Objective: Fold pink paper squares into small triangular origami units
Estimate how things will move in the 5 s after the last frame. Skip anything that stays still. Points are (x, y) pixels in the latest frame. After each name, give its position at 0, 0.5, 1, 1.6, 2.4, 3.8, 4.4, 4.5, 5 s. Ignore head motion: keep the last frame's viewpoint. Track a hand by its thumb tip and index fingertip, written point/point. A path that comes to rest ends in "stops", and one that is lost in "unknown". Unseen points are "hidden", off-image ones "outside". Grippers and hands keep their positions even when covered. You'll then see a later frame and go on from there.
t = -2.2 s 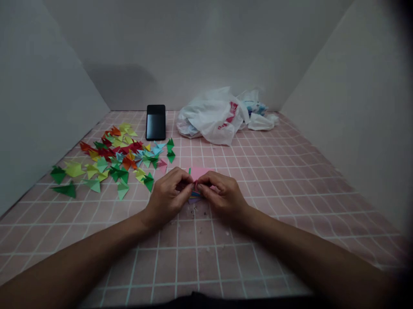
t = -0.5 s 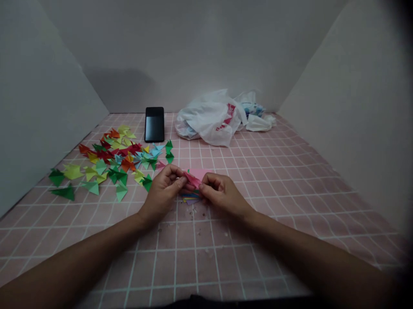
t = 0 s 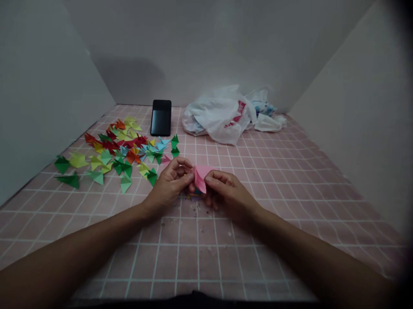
folded pink origami paper: (200, 181) (199, 185) (200, 187) (200, 194) (201, 197) (204, 198) (206, 199) (206, 197) (204, 180)
left hand: (197, 175)/(191, 169) (201, 180)/(194, 176) (201, 182)/(195, 179) (203, 184)/(197, 182) (205, 188)/(198, 184) (201, 186)/(197, 188) (202, 191)/(202, 183) (201, 189)/(203, 179) (196, 183)/(193, 181)
right hand: (203, 177)/(206, 190) (199, 181)/(204, 192) (198, 186)/(207, 186) (199, 185)/(205, 186) (203, 188)/(206, 192) (205, 188)/(206, 194) (205, 187)/(208, 195) (204, 184)/(206, 192) (200, 185)/(205, 181)

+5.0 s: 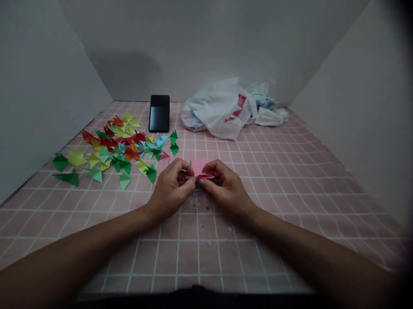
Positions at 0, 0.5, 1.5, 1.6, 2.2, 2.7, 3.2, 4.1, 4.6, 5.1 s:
left hand: (195, 178)/(192, 177) (198, 181)/(193, 176) (204, 179)/(202, 176) (202, 177)/(199, 175) (200, 174)/(195, 169) (196, 172)/(194, 166) (195, 169)/(192, 167) (200, 176)/(196, 174) (199, 176)/(198, 176) (196, 174)/(201, 172)

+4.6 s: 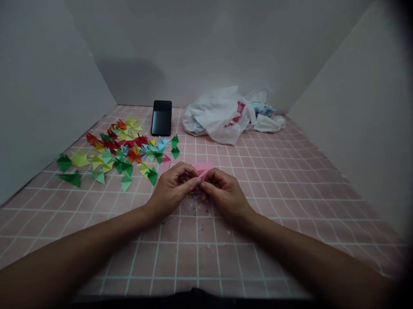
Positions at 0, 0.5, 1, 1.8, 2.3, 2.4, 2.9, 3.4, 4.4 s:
folded pink origami paper: (203, 175) (204, 173) (205, 174) (200, 189) (199, 193) stops
left hand: (200, 179)/(198, 179) (197, 177)/(202, 175) (200, 186)/(203, 180) (205, 178)/(201, 183) (206, 181)/(200, 181) (204, 178)/(200, 181) (206, 183)/(201, 182) (205, 183)/(202, 185) (208, 187)/(204, 186)
right hand: (197, 182)/(202, 185) (202, 177)/(205, 177) (203, 176)/(204, 179) (204, 180)/(204, 185) (203, 179)/(204, 185) (203, 180)/(204, 186) (204, 181)/(207, 188) stops

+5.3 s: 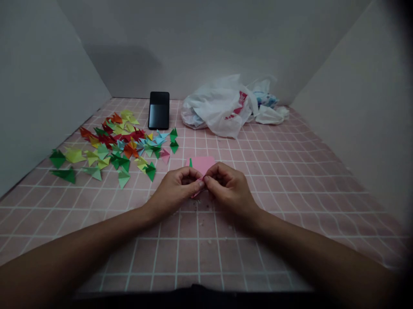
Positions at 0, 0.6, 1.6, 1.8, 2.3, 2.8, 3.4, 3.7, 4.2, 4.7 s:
left hand: (208, 182)/(204, 182) (208, 183)/(202, 186) (210, 182)/(201, 187) (210, 182)/(201, 187) (210, 183)/(202, 188) (208, 181)/(202, 188) (207, 182)/(202, 186) (207, 178)/(202, 191) (202, 174)/(199, 185) (204, 177)/(201, 183)
right hand: (205, 179)/(208, 183) (203, 179)/(206, 182) (203, 179)/(206, 181) (203, 179)/(206, 181) (202, 176)/(207, 181) (205, 170)/(208, 181) (203, 179)/(207, 180) stops

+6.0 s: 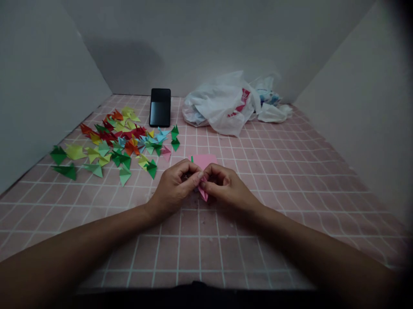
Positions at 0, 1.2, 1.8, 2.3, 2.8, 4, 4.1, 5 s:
right hand: (195, 183)/(206, 183) (202, 174)/(208, 180) (204, 178)/(207, 188) (205, 178)/(209, 188) (207, 179)/(209, 187) (204, 180)/(207, 188) (204, 180)/(206, 187) (206, 177)/(211, 188)

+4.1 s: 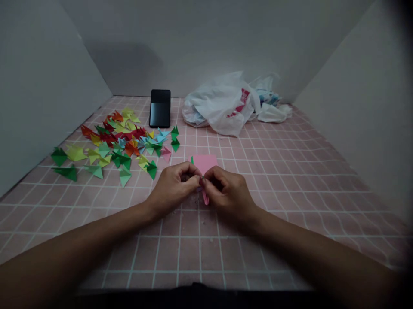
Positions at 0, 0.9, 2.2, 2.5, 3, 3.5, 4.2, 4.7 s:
folded pink origami paper: (205, 194) (207, 188) (204, 186) (204, 188) (204, 192) (206, 185) (203, 180) (201, 177)
left hand: (199, 178)/(201, 180) (206, 175)/(204, 177) (205, 172)/(200, 179) (205, 174)/(200, 180) (203, 175)/(201, 179) (209, 179)/(203, 176) (204, 174)/(199, 173) (200, 175)/(199, 167)
right hand: (204, 180)/(206, 187) (206, 177)/(211, 188) (205, 179)/(208, 187) (203, 178)/(206, 188) (198, 182)/(206, 189) (205, 175)/(210, 181) (201, 175)/(206, 177) (204, 174)/(206, 174)

